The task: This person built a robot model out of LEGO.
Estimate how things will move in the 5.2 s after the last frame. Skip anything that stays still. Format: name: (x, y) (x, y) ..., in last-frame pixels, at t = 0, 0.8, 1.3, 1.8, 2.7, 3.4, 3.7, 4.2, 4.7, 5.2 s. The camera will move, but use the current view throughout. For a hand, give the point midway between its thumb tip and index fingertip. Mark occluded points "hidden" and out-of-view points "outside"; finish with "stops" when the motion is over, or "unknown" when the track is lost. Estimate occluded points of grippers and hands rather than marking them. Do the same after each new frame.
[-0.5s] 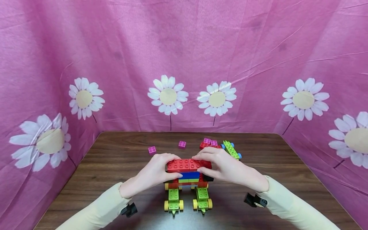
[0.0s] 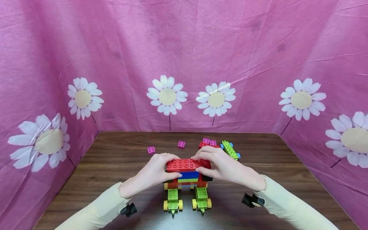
right hand: (197, 167) (196, 168) (197, 168) (197, 168) (197, 168) (197, 169) (198, 169) (210, 142) (211, 143) (210, 148)

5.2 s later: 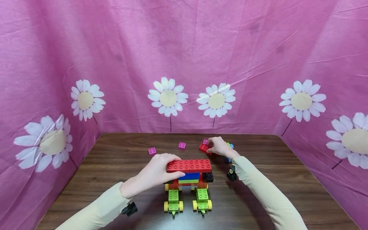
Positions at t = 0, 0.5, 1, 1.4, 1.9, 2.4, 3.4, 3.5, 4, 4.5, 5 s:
red 2x4 LEGO brick: (205, 149) (205, 153) (205, 154) (205, 147) (203, 141) (198, 145) (189, 159) stops
left hand: (186, 171) (185, 170) (182, 170) (180, 170) (177, 170) stops
right hand: (210, 149) (209, 153) (210, 154) (211, 149) (207, 144) (203, 148) (194, 160) (193, 161) stops

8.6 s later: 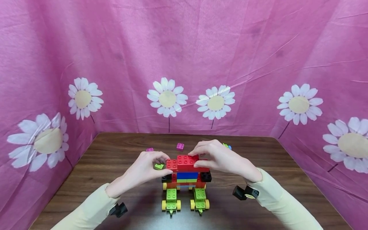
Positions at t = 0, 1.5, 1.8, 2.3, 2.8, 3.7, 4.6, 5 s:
left hand: (174, 169) (181, 168) stops
right hand: (194, 164) (186, 162) (186, 162) (185, 162) (185, 162) (186, 163) (192, 162) (193, 162)

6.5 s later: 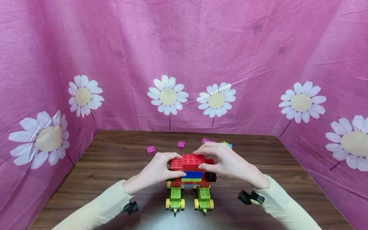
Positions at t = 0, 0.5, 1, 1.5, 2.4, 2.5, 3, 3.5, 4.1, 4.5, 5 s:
multicolored LEGO robot model on wheels: (190, 181) (194, 181) (198, 181) (203, 181) stops
red 2x4 LEGO brick: hidden (205, 168) (212, 166) (217, 165) (217, 163) (217, 163) (217, 163) (217, 163) (217, 163) (217, 163) hidden
red 2x4 LEGO brick: (193, 160) (196, 159) (202, 161) (207, 161) stops
small pink LEGO brick: (151, 149) (151, 149) (151, 149) (151, 149) (151, 147) (151, 145) (159, 141) (175, 149) (182, 155) (184, 157) (184, 158)
left hand: (189, 169) (178, 154) (155, 144) (153, 150) (151, 150) (151, 148) (160, 143) (177, 151) (184, 159) (186, 162) (186, 163)
right hand: (199, 164) (203, 163) (209, 164) (214, 164) (215, 163) (215, 163) (215, 162) (214, 161) (211, 160) (206, 160) (204, 164)

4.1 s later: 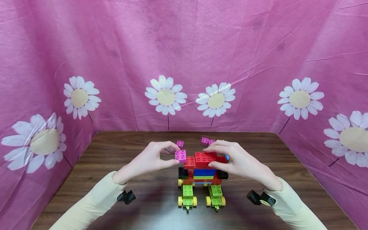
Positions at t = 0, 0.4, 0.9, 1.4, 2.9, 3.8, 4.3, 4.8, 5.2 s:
left hand: (183, 159) (185, 162) (185, 164) (185, 164) (189, 162) (190, 163) stops
right hand: (210, 160) (206, 160) (204, 163) stops

